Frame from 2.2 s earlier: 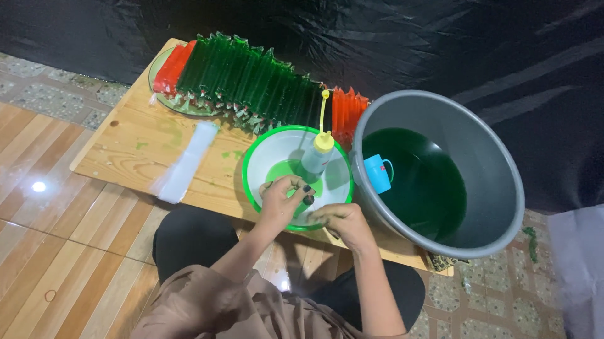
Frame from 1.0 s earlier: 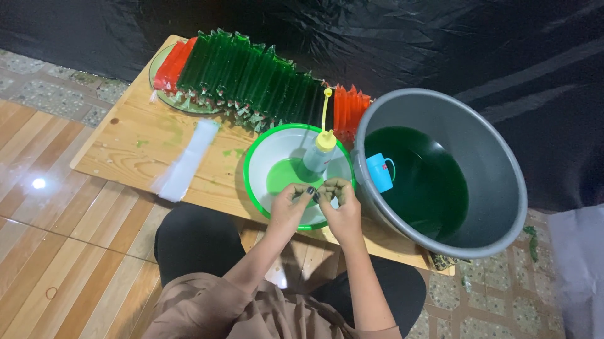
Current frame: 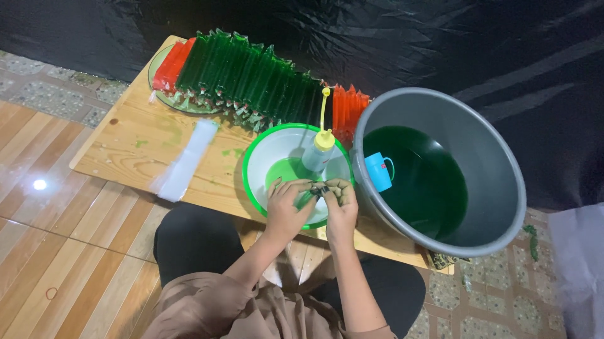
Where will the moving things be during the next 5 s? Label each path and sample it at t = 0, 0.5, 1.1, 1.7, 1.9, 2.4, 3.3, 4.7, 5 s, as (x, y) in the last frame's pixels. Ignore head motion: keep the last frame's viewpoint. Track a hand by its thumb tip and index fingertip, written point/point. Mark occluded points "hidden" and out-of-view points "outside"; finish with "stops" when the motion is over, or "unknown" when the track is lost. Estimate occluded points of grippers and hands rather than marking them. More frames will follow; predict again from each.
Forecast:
green liquid-filled plastic tube: (306, 197) (300, 193) (294, 190) (301, 201) stops
left hand: (313, 196)/(313, 188) (305, 185)/(305, 184) (292, 183)/(298, 185) (292, 194)/(302, 192) (295, 197)/(304, 191) (294, 201)/(299, 185) (296, 194)/(301, 190) (293, 192)/(298, 191) (297, 190)/(302, 189)
right hand: (324, 188)/(329, 183) (314, 203)/(321, 180) (295, 201)/(301, 184) (298, 205)/(301, 192) (301, 205)/(303, 193) (299, 208)/(301, 191) (314, 194)/(308, 191) (322, 198)/(319, 187) (310, 195)/(310, 185)

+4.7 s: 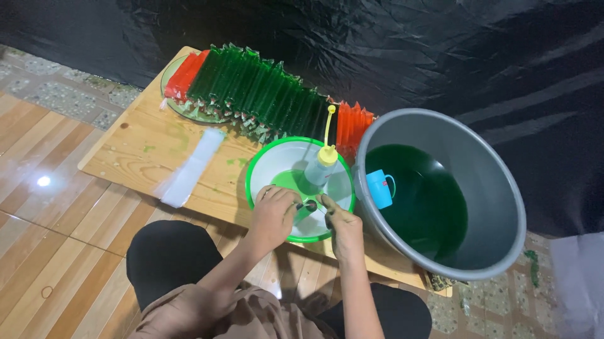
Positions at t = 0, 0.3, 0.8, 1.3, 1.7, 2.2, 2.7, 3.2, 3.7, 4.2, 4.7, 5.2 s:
green liquid-filled plastic tube: (303, 212) (304, 211) (304, 212) (304, 214) (305, 214) (295, 215) (294, 218) (293, 219) (291, 230) (264, 241) (272, 162) (292, 105)
left hand: (294, 205)/(299, 203) (299, 203)/(304, 202) (304, 207)/(306, 204) (304, 208)/(307, 206) (304, 210)/(307, 203) (302, 216)/(303, 207) (300, 221)/(301, 205) (288, 226)/(293, 207) (282, 230)/(293, 229) (262, 249)/(266, 242) (271, 184)/(265, 160) (295, 115)/(297, 96)
right hand: (323, 211)/(321, 201) (311, 208)/(312, 198) (314, 208)/(313, 208) (315, 210)/(314, 210) (312, 212)/(313, 212) (304, 208)/(305, 208) (307, 213)/(305, 212) (297, 224)/(298, 212) (308, 242)/(290, 234) (364, 220)/(376, 208) (367, 213)/(382, 212) (369, 216)/(383, 217)

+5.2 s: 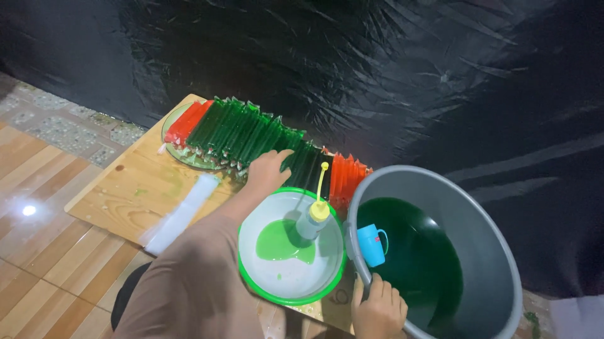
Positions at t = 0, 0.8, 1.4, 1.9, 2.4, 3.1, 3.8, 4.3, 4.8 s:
clear plastic sleeve: hidden hidden hidden hidden hidden hidden (188, 208) (270, 239) (292, 261)
left hand: (288, 169)/(291, 152) (279, 189)/(277, 164) (221, 230)/(211, 216) (223, 227)/(216, 220) (222, 232)/(220, 224) (194, 218)/(190, 205) (194, 203)/(195, 204) (266, 247)/(270, 232) (273, 272)/(284, 263)
right hand: (358, 279)/(374, 280) (360, 277)/(373, 277) (363, 280)/(373, 275) (362, 280)/(372, 273) (364, 279)/(371, 275) (364, 279)/(370, 273) (365, 279)/(371, 273) (303, 293)/(299, 285) (315, 248)/(316, 241)

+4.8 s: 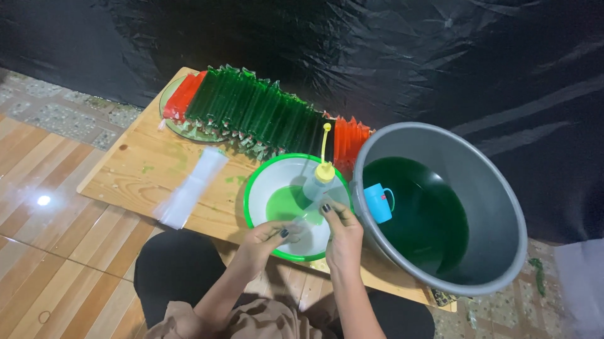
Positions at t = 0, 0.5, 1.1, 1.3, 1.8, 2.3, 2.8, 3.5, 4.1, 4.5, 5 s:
clear plastic sleeve: (304, 221) (314, 230) (310, 229) (307, 218) (302, 223) (310, 209) (304, 229) (296, 227) (278, 220) stops
squeeze bottle with yellow cap: (317, 185) (317, 185) (317, 185) (317, 185) (317, 185) (317, 185) (317, 185) (317, 185) (312, 182) (317, 181) (352, 188)
left hand: (286, 233)/(297, 224) (271, 248)/(279, 245) (268, 242)/(276, 238) (259, 219)/(258, 210) (285, 222)/(294, 199) (297, 219)/(303, 208) (303, 228)/(303, 225) (294, 233)/(286, 230) (283, 225)/(275, 222) (280, 221)/(277, 212) (282, 224)/(277, 213)
right hand: (325, 208)/(326, 202) (351, 205)/(351, 204) (357, 208)/(359, 210) (363, 215)/(368, 210) (303, 236)/(309, 211) (302, 223)/(299, 222) (304, 223)/(305, 222) (333, 206)/(311, 211) (325, 185)/(312, 187) (331, 179)/(313, 179) (367, 187)/(360, 181)

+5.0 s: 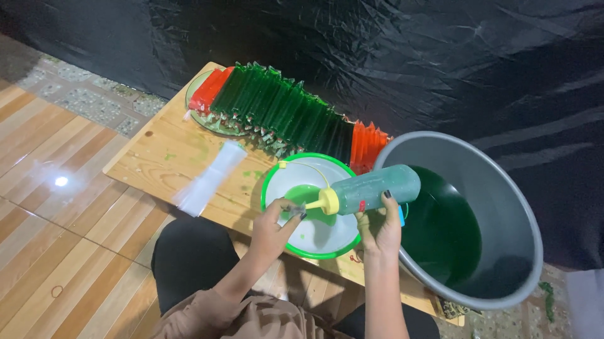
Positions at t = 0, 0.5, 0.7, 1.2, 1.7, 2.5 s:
clear plastic sleeve: (294, 213) (295, 219) (295, 220) (312, 210) (311, 213) (308, 220)
squeeze bottle with yellow cap: (371, 190) (376, 199) (377, 198) (384, 171) (377, 160) (367, 171)
left hand: (298, 219)/(295, 208) (301, 218)/(300, 214) (302, 220)/(305, 209) (328, 218)/(327, 195) (330, 197)/(329, 188) (334, 196)/(328, 189)
right hand: (387, 189)/(380, 184) (385, 196)/(385, 200) (386, 193)/(389, 206) (363, 184)/(394, 163) (360, 175)/(397, 153) (346, 182)/(383, 162)

